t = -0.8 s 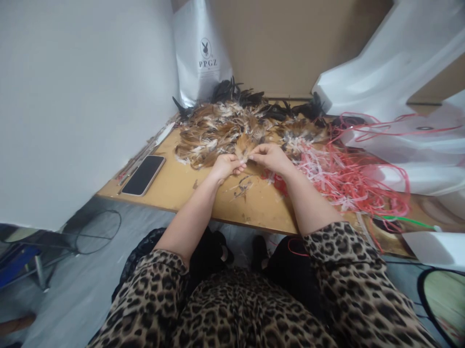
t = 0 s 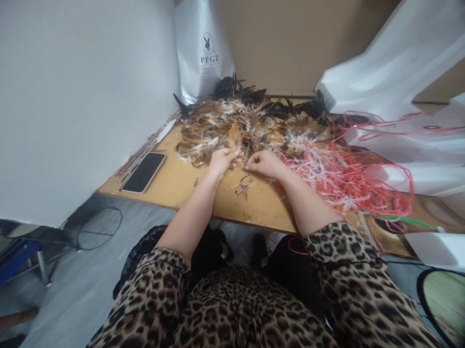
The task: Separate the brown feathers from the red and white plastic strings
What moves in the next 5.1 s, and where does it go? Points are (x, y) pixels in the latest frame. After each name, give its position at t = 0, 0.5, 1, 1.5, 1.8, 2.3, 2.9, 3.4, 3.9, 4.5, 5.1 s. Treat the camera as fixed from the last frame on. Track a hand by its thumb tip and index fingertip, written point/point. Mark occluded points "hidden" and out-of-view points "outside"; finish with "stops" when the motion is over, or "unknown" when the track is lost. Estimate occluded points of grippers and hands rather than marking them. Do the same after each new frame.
bunch of brown feathers: (234, 139) (238, 144) (242, 146) (239, 143) (234, 140) (233, 142) (232, 142) (232, 135) (237, 138) (242, 141) (243, 140)
thin dark feather: (246, 177) (246, 177) (246, 177) (246, 177) (245, 177) (249, 153) hidden hidden hidden hidden hidden
left hand: (242, 150)/(241, 154) (244, 156)/(243, 158) (246, 160)/(245, 162) (243, 155)/(242, 158) (241, 152)/(240, 156) (240, 153)/(240, 154) (239, 153)/(239, 154) (239, 147)/(237, 150) (244, 151)/(245, 152) (246, 155)/(246, 157) (248, 156)/(248, 158)
right hand: (246, 167)/(248, 167) (252, 161)/(250, 163) (254, 157)/(253, 158) (256, 153)/(256, 155) (253, 174)/(251, 174) (255, 159)/(254, 161) (256, 155)/(254, 156) (246, 150)/(249, 156) (247, 147)/(254, 155) (248, 150)/(252, 155) (246, 151)/(247, 152)

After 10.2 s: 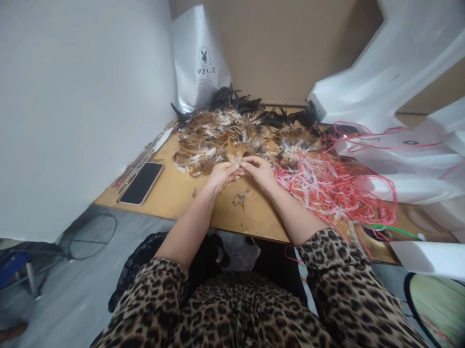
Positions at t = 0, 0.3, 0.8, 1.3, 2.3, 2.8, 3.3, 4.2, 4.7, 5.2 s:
bunch of brown feathers: (235, 155) (233, 154) (234, 156) (227, 152) (213, 148) (211, 147) (212, 148) (215, 148) (220, 149) (219, 149)
left hand: (241, 166)/(242, 167) (238, 164)/(241, 164) (238, 164)/(240, 165) (234, 161)/(236, 162) (219, 156)/(222, 154) (218, 155)/(221, 155) (219, 156)/(222, 156) (223, 159)/(224, 159) (227, 162)/(229, 162) (226, 161)/(229, 161)
right hand: (241, 164)/(242, 163) (238, 171)/(238, 162) (239, 168)/(239, 165) (243, 193)/(241, 192) (242, 196)/(235, 196) (243, 165)/(241, 165) (234, 167)/(234, 169) (236, 171)/(238, 170) (238, 175)/(238, 173) (236, 164)/(237, 166)

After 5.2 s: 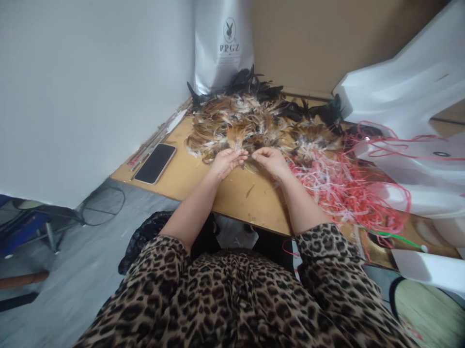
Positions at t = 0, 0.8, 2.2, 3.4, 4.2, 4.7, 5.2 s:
bunch of brown feathers: (236, 138) (250, 148) (245, 147) (229, 138) (232, 137) (237, 139) (241, 144)
left hand: (242, 152)/(244, 152) (251, 161)/(249, 165) (249, 159)/(249, 162) (236, 147)/(237, 148) (239, 148)/(239, 150) (243, 152)/(243, 156) (245, 156)/(246, 158)

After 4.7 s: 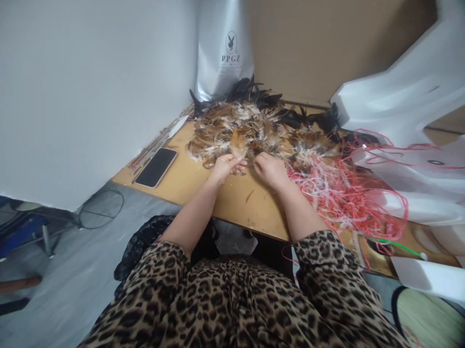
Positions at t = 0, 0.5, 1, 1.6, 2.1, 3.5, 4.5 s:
bunch of brown feathers: (238, 145) (241, 150) (240, 149) (238, 145) (239, 150) (239, 147) (246, 152)

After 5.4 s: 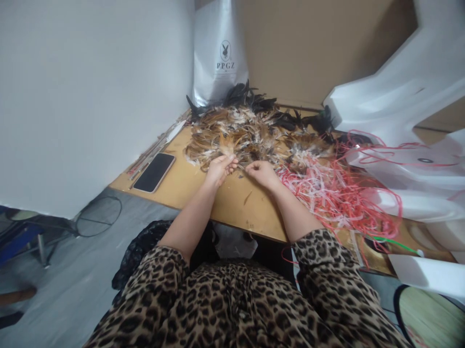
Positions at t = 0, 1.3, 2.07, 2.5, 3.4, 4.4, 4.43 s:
bunch of brown feathers: (227, 147) (240, 154) (241, 154) (236, 149) (236, 147) (244, 157) (244, 157)
left hand: (234, 157)/(235, 158) (246, 166)/(245, 170) (247, 166)/(247, 169) (243, 162)/(243, 164) (243, 162)/(243, 165) (247, 170)/(249, 172) (246, 169)/(249, 170)
right hand: (246, 170)/(246, 172) (246, 160)/(246, 162) (247, 161)/(248, 162) (263, 153)/(264, 156) (277, 145)/(274, 145) (265, 151)/(262, 151) (264, 151)/(261, 151)

